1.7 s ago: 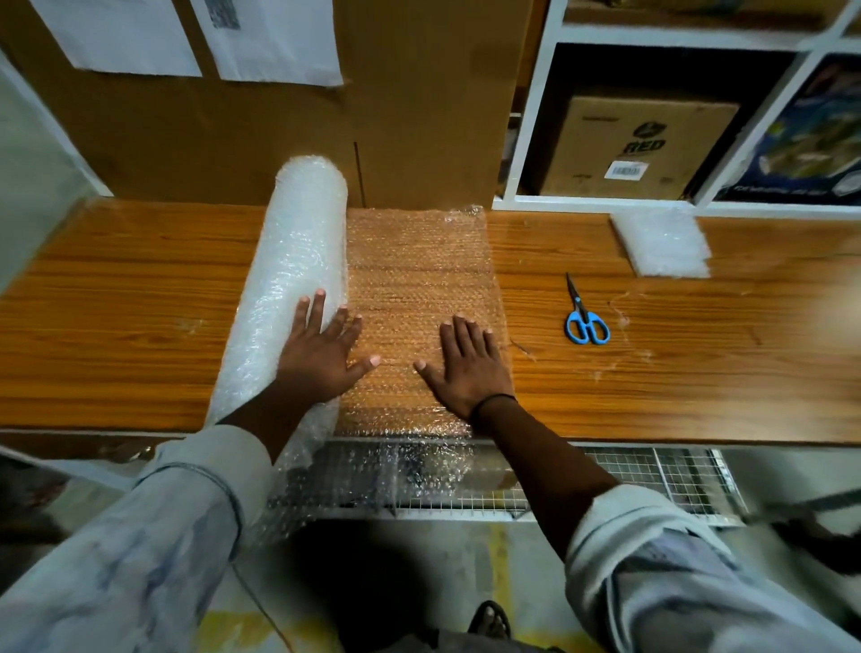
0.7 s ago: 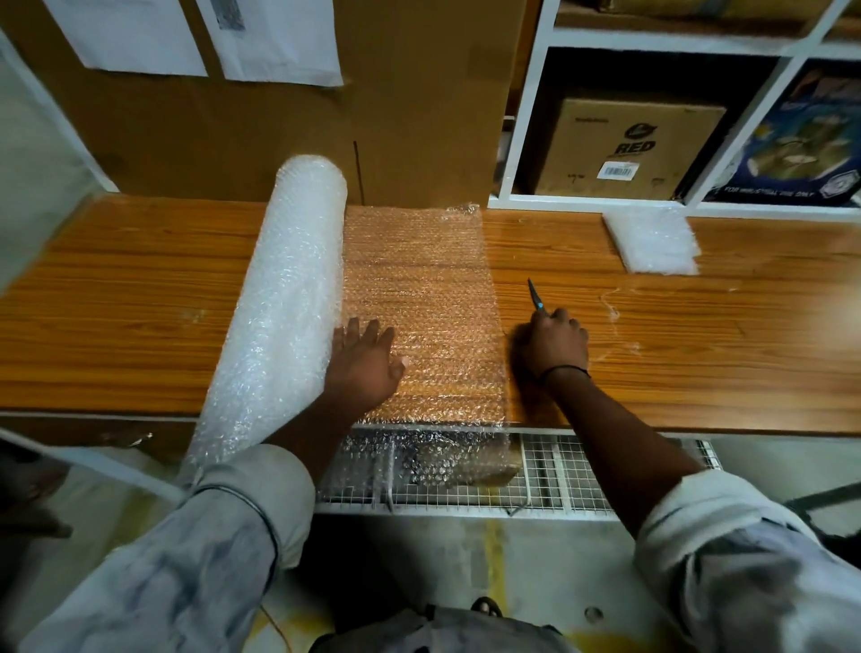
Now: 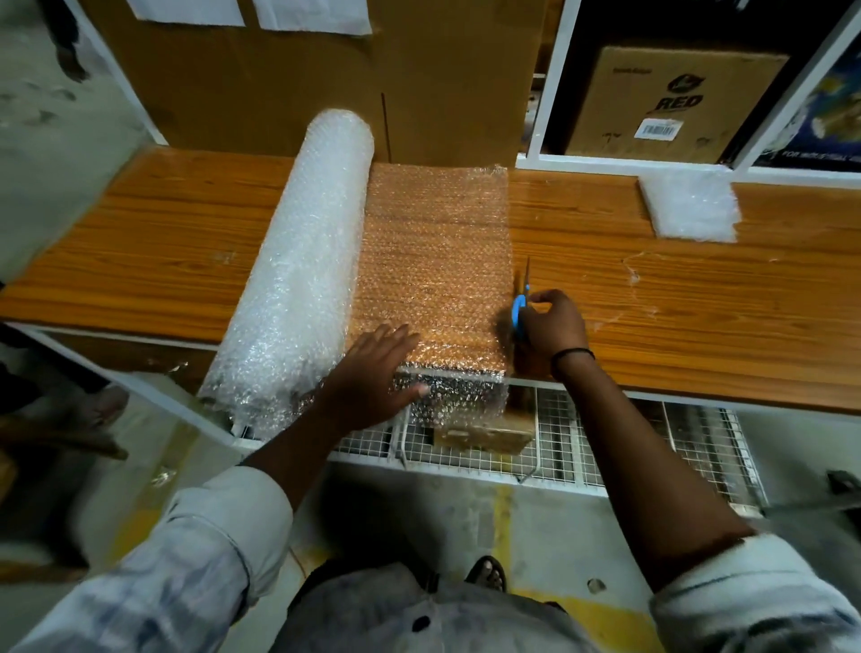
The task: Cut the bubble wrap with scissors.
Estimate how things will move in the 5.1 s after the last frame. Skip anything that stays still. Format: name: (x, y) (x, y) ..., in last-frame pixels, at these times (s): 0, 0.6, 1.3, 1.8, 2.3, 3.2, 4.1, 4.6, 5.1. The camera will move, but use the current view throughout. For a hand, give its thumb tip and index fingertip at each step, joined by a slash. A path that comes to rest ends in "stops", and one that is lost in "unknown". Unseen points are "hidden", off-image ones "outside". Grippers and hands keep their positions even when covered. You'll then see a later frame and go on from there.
blue-handled scissors: (521, 304) (435, 438) (406, 502) (421, 472) (418, 471) (416, 441) (422, 410) (429, 393) (435, 368)
left hand: (426, 391)/(420, 339) (402, 415)/(404, 399) (401, 415)/(403, 406) (408, 413)/(411, 404) (411, 415)/(416, 407) (400, 415)/(411, 407) (404, 418)/(413, 409) stops
right hand: (526, 311)/(531, 303) (429, 462)/(437, 435) (403, 501)/(403, 494) (416, 469)/(412, 469) (412, 464)/(408, 467) (413, 428)/(406, 449) (418, 401)/(413, 423) (430, 388)/(425, 410) (439, 372)/(430, 389)

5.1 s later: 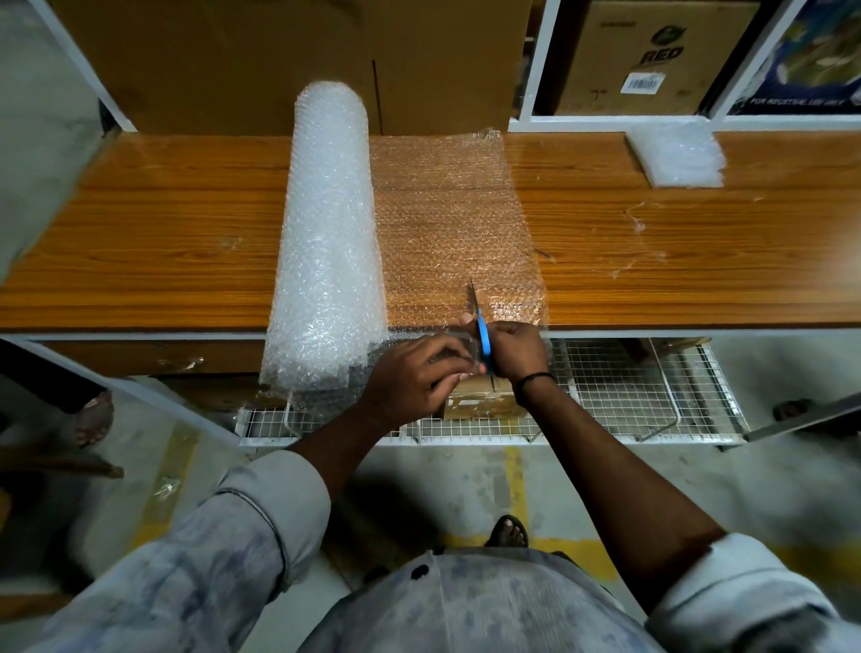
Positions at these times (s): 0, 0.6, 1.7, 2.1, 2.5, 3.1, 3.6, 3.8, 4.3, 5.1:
blue-handled scissors: (480, 324) (481, 323) (476, 294) (472, 285) (476, 267) (472, 266) (466, 259) (465, 252) (467, 241) (466, 227)
left hand: (460, 371)/(468, 366) (450, 292)/(448, 279) (447, 292)/(447, 282) (446, 291)/(445, 280) (455, 280)/(445, 281) (446, 276)/(441, 274) (442, 254)/(445, 245) (442, 251)/(446, 245) (439, 244)/(445, 239) (438, 247)/(438, 239)
right hand: (477, 331)/(472, 348) (480, 330)/(473, 345) (453, 281)/(474, 318) (451, 275)/(474, 304) (460, 261)/(482, 283) (457, 262)/(480, 284) (446, 253)/(469, 281) (442, 247)/(464, 280) (452, 237)/(481, 258) (449, 222)/(473, 244)

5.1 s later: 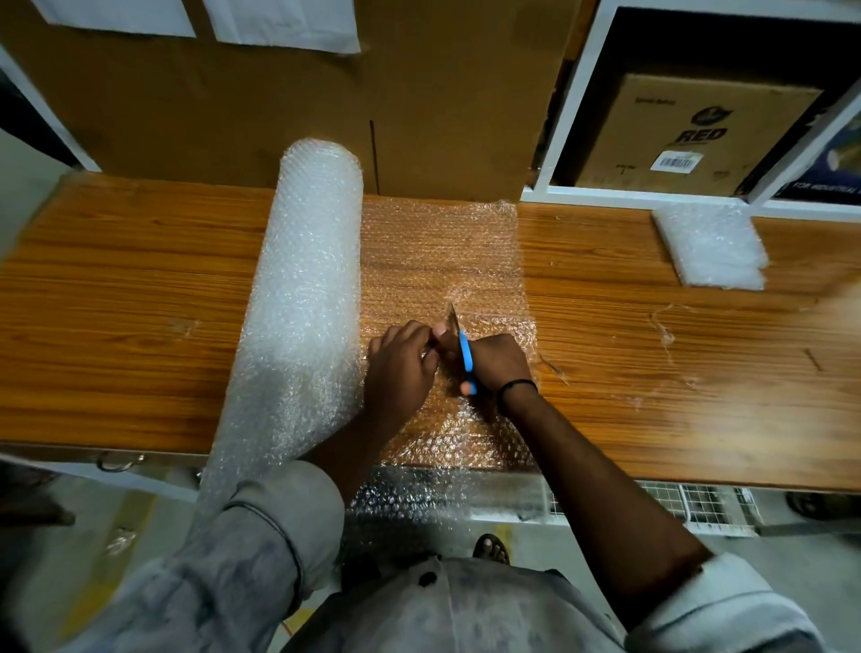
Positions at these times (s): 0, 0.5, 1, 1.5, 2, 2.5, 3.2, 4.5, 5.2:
blue-handled scissors: (463, 342) (459, 330) (462, 333) (456, 310) (461, 307) (460, 296) (461, 288) (459, 247) (463, 247)
left hand: (430, 352)/(431, 341) (436, 345)/(435, 343) (432, 349)/(433, 344) (437, 344)/(435, 342) (437, 337)/(436, 338) (428, 278)/(433, 265) (432, 272)/(435, 266) (433, 265)/(434, 259) (436, 241)/(439, 226)
right hand: (443, 333)/(471, 364) (436, 320)/(462, 354) (442, 325)/(467, 359) (437, 300)/(456, 332) (443, 297)/(464, 322) (437, 285)/(461, 313) (444, 281)/(465, 306) (436, 235)/(457, 263) (443, 238)/(464, 265)

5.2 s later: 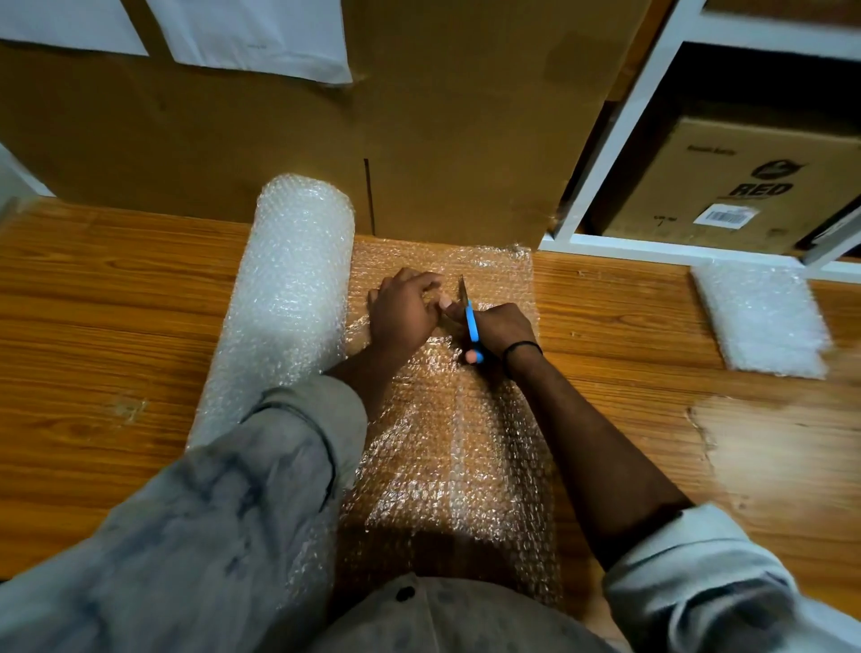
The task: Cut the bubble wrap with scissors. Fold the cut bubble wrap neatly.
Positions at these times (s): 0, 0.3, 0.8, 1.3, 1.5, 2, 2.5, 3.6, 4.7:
blue-handled scissors: (470, 315) (469, 301) (466, 281) (467, 270) (469, 268) (467, 263) (503, 287) (669, 464) (718, 574)
bubble wrap strip: (500, 431) (500, 431) (500, 431) (500, 431) (500, 431) (500, 431) (500, 431) (500, 431) (520, 427)
left hand: (438, 302)/(442, 283) (437, 294)/(446, 286) (437, 283)/(445, 276) (436, 288)/(440, 272) (439, 286)/(441, 272) (440, 284)/(443, 276) (444, 286)/(446, 281) (527, 461)/(512, 404) (512, 496)/(525, 438)
right hand: (447, 306)/(470, 335) (446, 296)/(468, 327) (440, 279)/(464, 308) (441, 265)/(464, 296) (444, 264)/(467, 291) (444, 259)/(465, 283) (489, 294)/(504, 310) (612, 440)/(616, 436) (531, 570)/(523, 543)

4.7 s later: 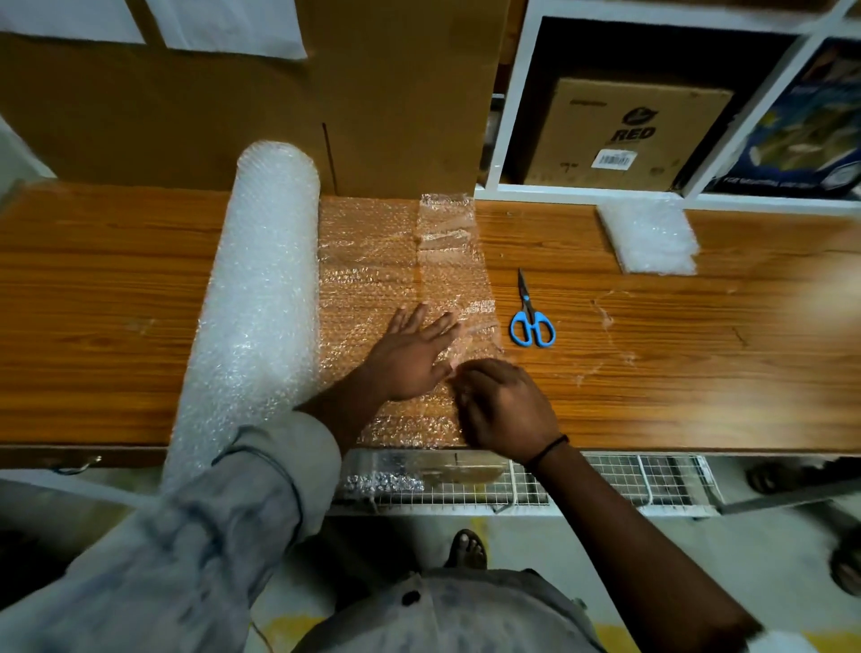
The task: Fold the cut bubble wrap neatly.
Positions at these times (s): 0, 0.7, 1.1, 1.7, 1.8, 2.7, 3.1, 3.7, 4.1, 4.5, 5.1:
bubble wrap strip: (464, 330) (451, 315) (451, 298) (451, 295) (453, 295) (462, 300) (460, 293) (458, 287) (458, 285) (463, 279) (462, 249)
left hand: (453, 361)/(461, 320) (435, 343)/(445, 359) (444, 340)/(413, 286) (439, 362)/(436, 347) (437, 354)/(437, 346) (449, 309)/(432, 285) (453, 325)/(446, 288) (463, 324)/(446, 290) (466, 342)/(457, 324) (464, 304)/(460, 303) (455, 242)/(450, 221)
right hand: (464, 394)/(459, 382) (467, 365)/(469, 370) (456, 284)/(456, 286) (467, 336)/(469, 328) (459, 360)/(466, 342) (474, 308)/(480, 309) (467, 282)/(467, 278) (475, 335)/(465, 303) (484, 334)/(474, 315) (486, 321)/(483, 308) (484, 212)/(483, 213)

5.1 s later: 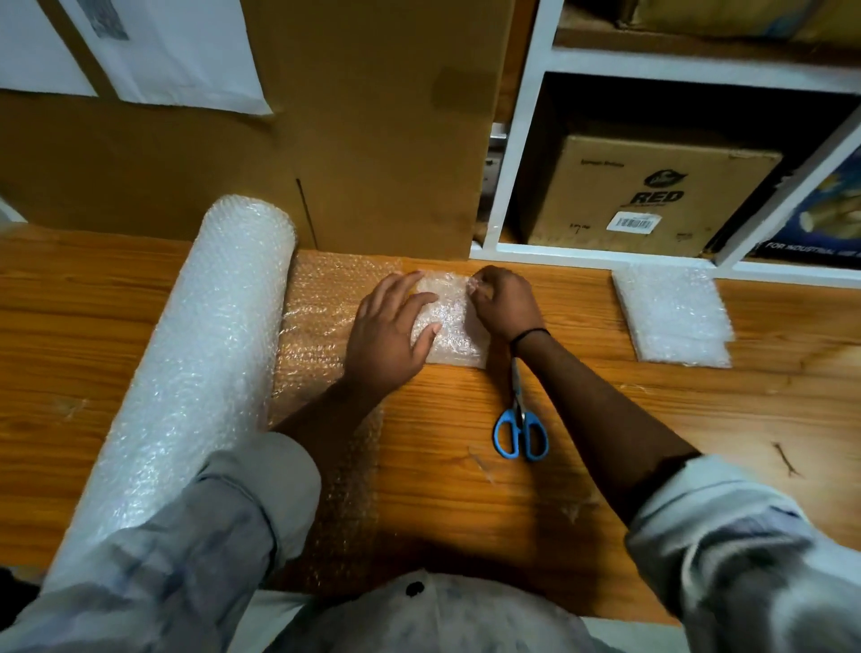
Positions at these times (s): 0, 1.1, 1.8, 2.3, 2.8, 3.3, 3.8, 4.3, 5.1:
bubble wrap strip: (451, 319) (447, 309) (447, 317) (466, 318) (502, 318) (593, 291) (692, 294) (695, 304) (663, 312)
left hand: (433, 326)/(429, 300) (435, 336)/(427, 300) (425, 346)/(419, 319) (438, 334)/(429, 313) (477, 341)/(469, 314) (570, 319)/(556, 299) (665, 295)/(638, 273) (691, 286)/(670, 261) (667, 317)/(642, 282)
right hand: (472, 286)/(472, 286) (454, 334)/(459, 302) (456, 302)/(457, 273) (484, 292)/(487, 279) (538, 294)/(536, 280) (631, 278)/(632, 259) (735, 289)/(750, 274) (723, 281)/(720, 266) (673, 298)/(661, 277)

